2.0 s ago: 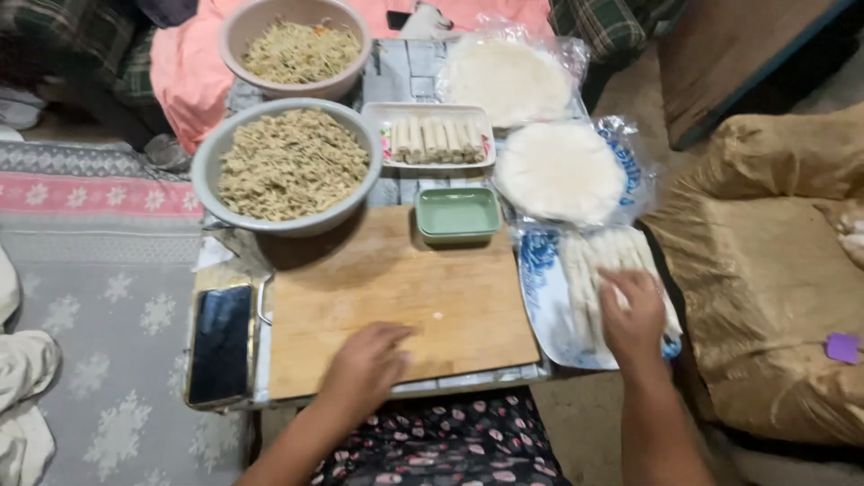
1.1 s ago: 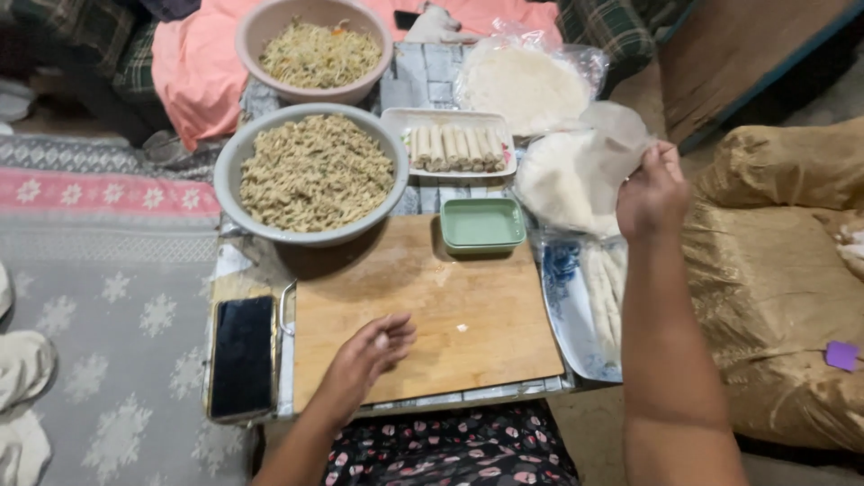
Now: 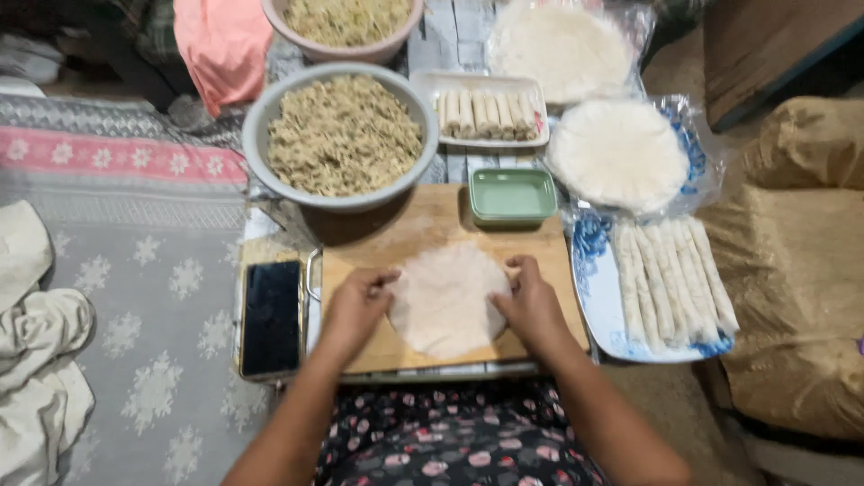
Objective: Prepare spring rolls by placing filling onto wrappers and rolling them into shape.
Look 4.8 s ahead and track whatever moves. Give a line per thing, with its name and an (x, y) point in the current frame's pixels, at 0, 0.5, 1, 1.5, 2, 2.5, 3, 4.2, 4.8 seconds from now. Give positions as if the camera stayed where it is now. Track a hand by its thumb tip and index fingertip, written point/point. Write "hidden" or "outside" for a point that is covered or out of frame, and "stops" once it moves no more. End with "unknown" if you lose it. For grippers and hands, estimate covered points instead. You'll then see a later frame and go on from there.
portion of shredded filling: hidden hidden hidden (443, 266) (438, 299) (441, 306) (442, 304) (440, 291) (431, 292)
left hand: (389, 297)/(396, 275) (397, 308)/(397, 287) (407, 306)/(399, 284) (397, 303)/(395, 276) (431, 313)/(425, 304) (435, 323)/(429, 297) (435, 313)/(434, 302) (422, 296)/(415, 280) (435, 315)/(422, 273)
right hand: (493, 299)/(511, 266) (331, 149)/(324, 120) (370, 167)/(362, 158) (442, 283)/(430, 272) (439, 306)/(442, 302) (451, 312)/(445, 297) (464, 304)/(461, 295) (400, 170)/(402, 157) (453, 307)/(448, 273)

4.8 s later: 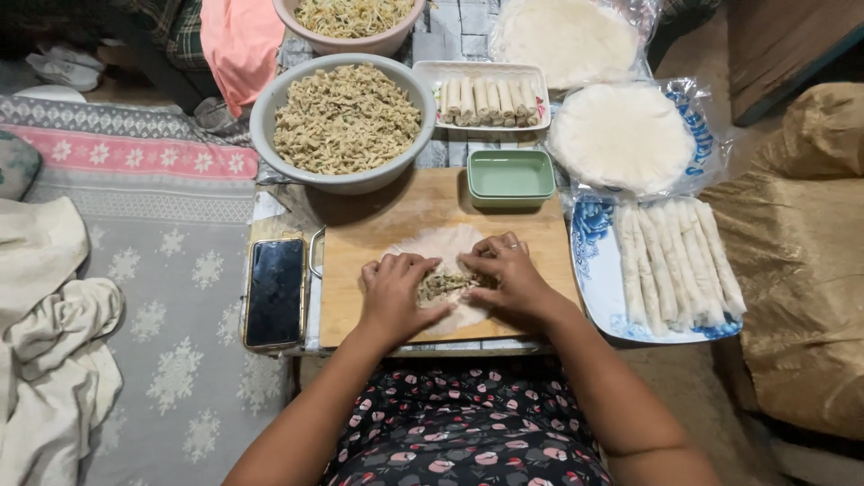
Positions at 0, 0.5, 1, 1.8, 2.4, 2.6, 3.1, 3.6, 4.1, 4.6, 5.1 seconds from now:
thin round spring roll wrapper: (440, 277) (440, 277) (440, 277) (456, 276) (446, 263) (445, 254) (462, 259) (464, 272) (463, 268) (457, 263) (448, 266)
left hand: (448, 307)/(436, 267) (434, 309)/(426, 286) (423, 313)/(423, 301) (447, 321)/(436, 324) (418, 281)/(414, 261) (449, 287)/(442, 272) (463, 286)/(458, 284) (453, 295)/(447, 288) (445, 289)/(441, 283) (461, 304)/(459, 276) (470, 314)/(469, 280)
right hand: (466, 300)/(461, 266) (455, 296)/(452, 280) (473, 290)/(474, 285) (513, 285)/(506, 271) (461, 287)/(462, 280) (456, 289)/(454, 280) (463, 287)/(456, 280) (470, 287)/(474, 284) (475, 289)/(468, 286) (484, 220)/(494, 202) (497, 285)/(481, 258)

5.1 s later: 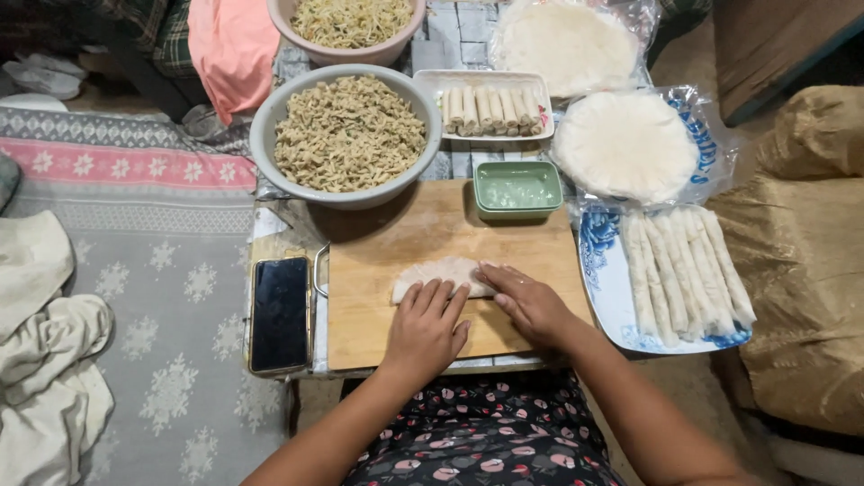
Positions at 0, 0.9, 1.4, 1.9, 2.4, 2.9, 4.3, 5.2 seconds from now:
thin round spring roll wrapper: (445, 279) (436, 281) (459, 277) (459, 275) (457, 263) (452, 278) hidden hidden
thin round spring roll wrapper: (625, 146) (625, 146) (625, 146) (625, 146) (625, 146) (625, 146) (626, 141) (549, 201)
left hand: (467, 324)/(466, 290) (462, 318)/(456, 292) (451, 292)/(446, 280) (432, 285)/(426, 274) (441, 289)/(439, 254) (434, 297)/(425, 252) (430, 304)/(430, 279) (388, 279)/(419, 268)
right hand: (493, 295)/(476, 267) (437, 265)/(417, 246) (466, 285)/(469, 279) (486, 277)/(483, 274) (477, 268)/(470, 250) (456, 286)/(455, 274) (590, 161)/(601, 147) (567, 210)/(547, 193)

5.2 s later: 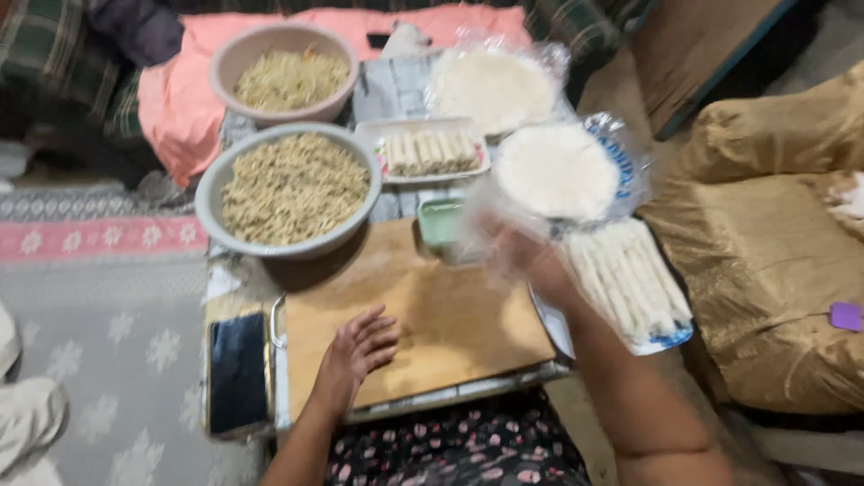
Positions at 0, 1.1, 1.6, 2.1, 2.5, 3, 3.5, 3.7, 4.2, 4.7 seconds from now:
thin round spring roll wrapper: (489, 232) (395, 316) stops
portion of shredded filling: hidden hidden (333, 179) (385, 255) (398, 325) (397, 327) (406, 330) (408, 327) (401, 328) (397, 337)
left hand: (345, 325)/(379, 309) (369, 342)/(360, 315) (368, 339)/(357, 313) (362, 338)/(352, 314) (397, 353)/(383, 317) (389, 349)/(378, 316) (410, 348)/(399, 322) (403, 345)/(396, 325) (389, 356)/(378, 321) (394, 354)/(387, 332)
right hand: (508, 239)/(490, 225) (328, 190)/(317, 163) (341, 187)/(331, 185) (387, 257)/(378, 243) (413, 330)/(403, 313) (424, 319)/(420, 314) (424, 335)/(421, 322) (432, 336)/(425, 315) (437, 333)/(430, 314) (413, 340)/(410, 327)

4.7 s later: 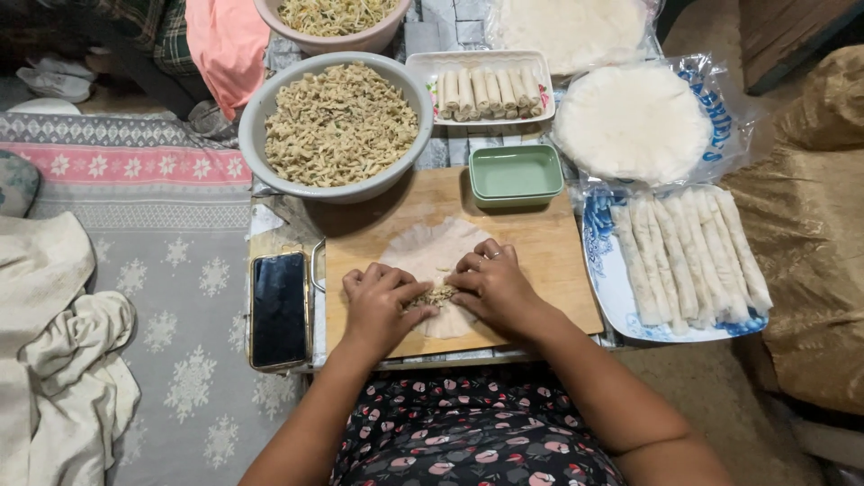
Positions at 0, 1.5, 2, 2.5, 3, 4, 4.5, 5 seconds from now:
thin round spring roll wrapper: (439, 277) (445, 258) (434, 252) (440, 243) (423, 244) (439, 254) (429, 256) (428, 260)
portion of shredded filling: (436, 296) (462, 275) hidden hidden hidden hidden hidden hidden
left hand: (432, 312)/(426, 290) (445, 295)/(437, 299) (452, 293)/(444, 281) (443, 279)/(431, 274) (425, 281)/(423, 263) (445, 296)/(444, 267) (458, 302)/(448, 265) (456, 302)/(440, 278)
right hand: (453, 300)/(451, 287) (496, 262)/(495, 258) (451, 283)/(447, 273) (453, 272)/(453, 270) (446, 257)/(445, 253) (475, 201)/(487, 177) (474, 279)/(458, 246) (414, 254)/(388, 232)

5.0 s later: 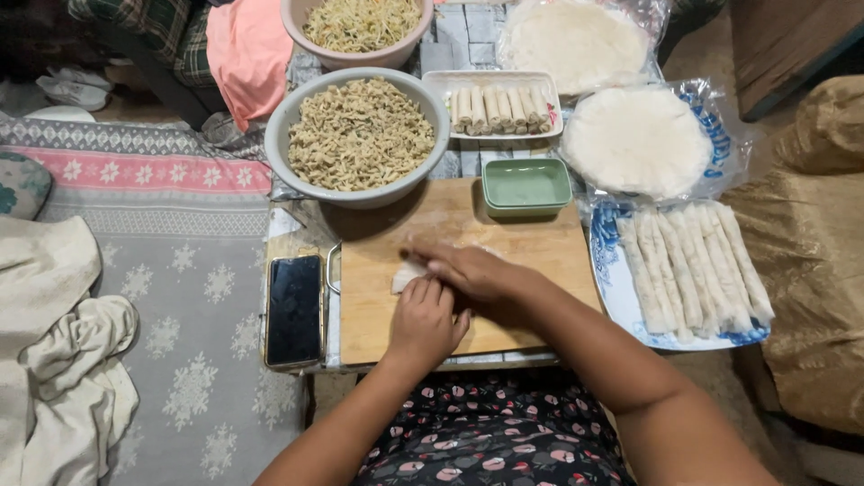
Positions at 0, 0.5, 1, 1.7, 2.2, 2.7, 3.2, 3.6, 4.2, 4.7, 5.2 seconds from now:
thin round spring roll wrapper: (443, 269) (448, 264) (445, 265) (443, 262) (444, 253) (433, 277) (634, 265) (638, 267) (631, 277) stops
left hand: (466, 312)/(451, 288) (443, 294)/(447, 277) (439, 281)/(433, 274) (419, 276)/(423, 255) (435, 277)/(429, 249) (431, 289)/(430, 264) (434, 282)/(419, 266) (432, 285)/(422, 260) (437, 286)/(428, 267) (427, 286)/(421, 265) (426, 287)/(416, 269)
right hand: (430, 263)/(405, 242) (466, 288)/(469, 279) (465, 265)/(468, 262) (475, 261)/(471, 258) (468, 267)/(454, 247) (455, 290)/(448, 267) (630, 267)/(641, 251) (649, 267)/(620, 246) (726, 232)/(715, 230) (418, 151)/(390, 127) (606, 149)/(610, 147)

